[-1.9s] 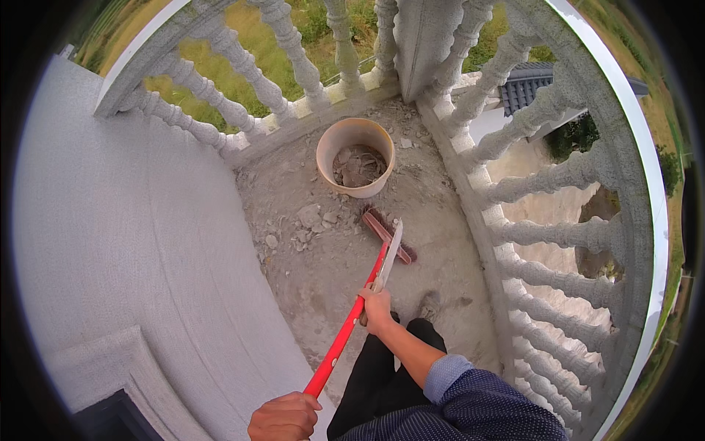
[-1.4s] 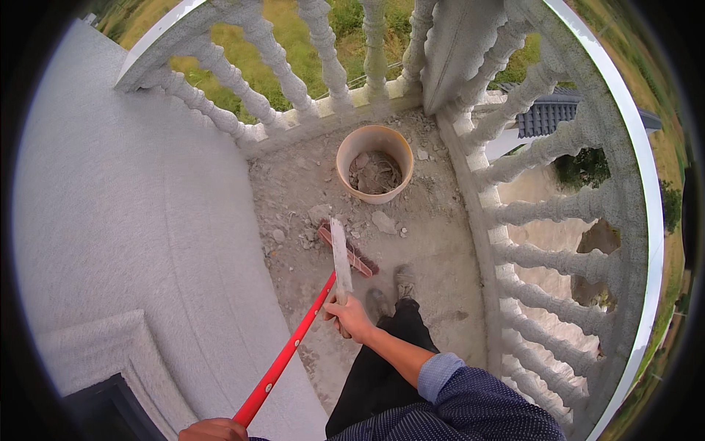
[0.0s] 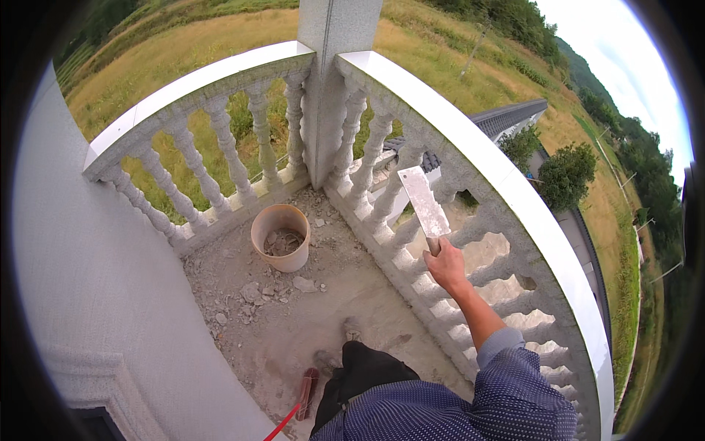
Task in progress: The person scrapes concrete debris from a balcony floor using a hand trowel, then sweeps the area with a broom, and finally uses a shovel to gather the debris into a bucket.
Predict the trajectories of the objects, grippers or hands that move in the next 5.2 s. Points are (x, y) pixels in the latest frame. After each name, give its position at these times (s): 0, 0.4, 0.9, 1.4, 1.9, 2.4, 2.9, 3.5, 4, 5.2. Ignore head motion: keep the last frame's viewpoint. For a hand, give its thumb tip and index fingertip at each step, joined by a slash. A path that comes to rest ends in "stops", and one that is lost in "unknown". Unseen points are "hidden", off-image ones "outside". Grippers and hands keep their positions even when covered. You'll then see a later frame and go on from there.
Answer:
red-handled broom: (280, 427) (276, 429) outside stops
flat metal hand trowel: (425, 207) (481, 160) (487, 154) (487, 153) (491, 160) stops
left hand: outside outside outside outside outside (393, 437)/(391, 440) outside outside outside outside
right hand: (426, 252)/(437, 250) (486, 196)/(495, 195) (496, 180)/(508, 183) (499, 173)/(510, 167) (373, 292)/(370, 280) (375, 363)/(371, 357) (367, 372)/(369, 369) outside outside outside

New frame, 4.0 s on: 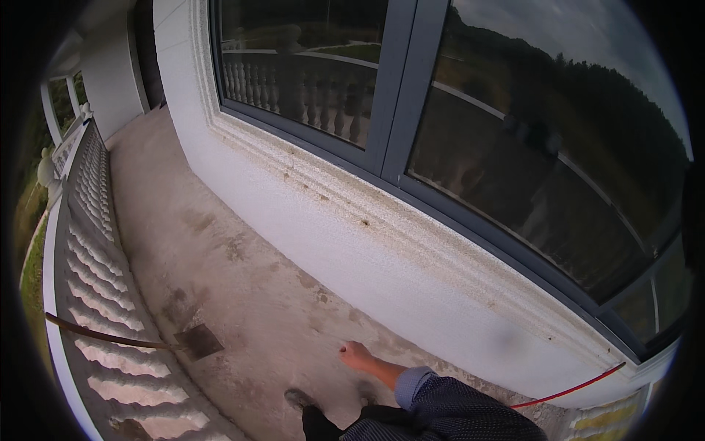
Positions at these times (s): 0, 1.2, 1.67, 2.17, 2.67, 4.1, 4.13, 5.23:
wooden-handled shovel: (138, 343) (138, 343) (159, 356) (180, 346) (246, 367) outside outside outside
left hand: outside (150, 360)/(145, 357) (123, 363)/(122, 364) (159, 330)/(158, 329) (193, 356)/(190, 354) outside outside outside
right hand: (341, 356)/(343, 357) (219, 312)/(224, 315) (258, 361)/(262, 366) (245, 394)/(249, 396) outside outside outside outside

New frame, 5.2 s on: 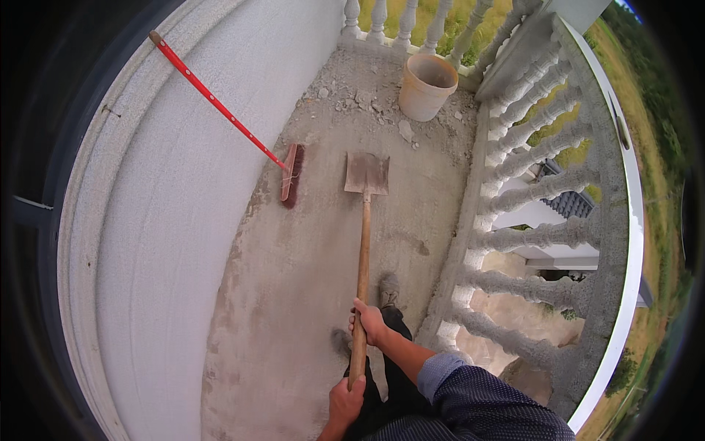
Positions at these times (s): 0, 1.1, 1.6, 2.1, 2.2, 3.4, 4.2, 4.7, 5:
wooden-handled shovel: (363, 265) (362, 153) (361, 148) (374, 141) (374, 141) (403, 89) (353, 171) (352, 169) (347, 156)
left hand: (361, 378)/(354, 390) (367, 236)/(365, 254) (364, 236)/(352, 250) (394, 245)/(388, 263) (396, 251)/(390, 267) (325, 220)/(322, 220) (409, 351)/(397, 368) (407, 288)/(398, 309) (393, 265)/(375, 278)
right hand: (353, 301)/(352, 313) (354, 198)/(358, 205) (352, 184)/(356, 191) (367, 158)/(371, 158) (366, 159)/(371, 159) (394, 100)/(397, 104) (352, 219)/(357, 219) (349, 192)/(353, 193) (345, 194)/(349, 194)

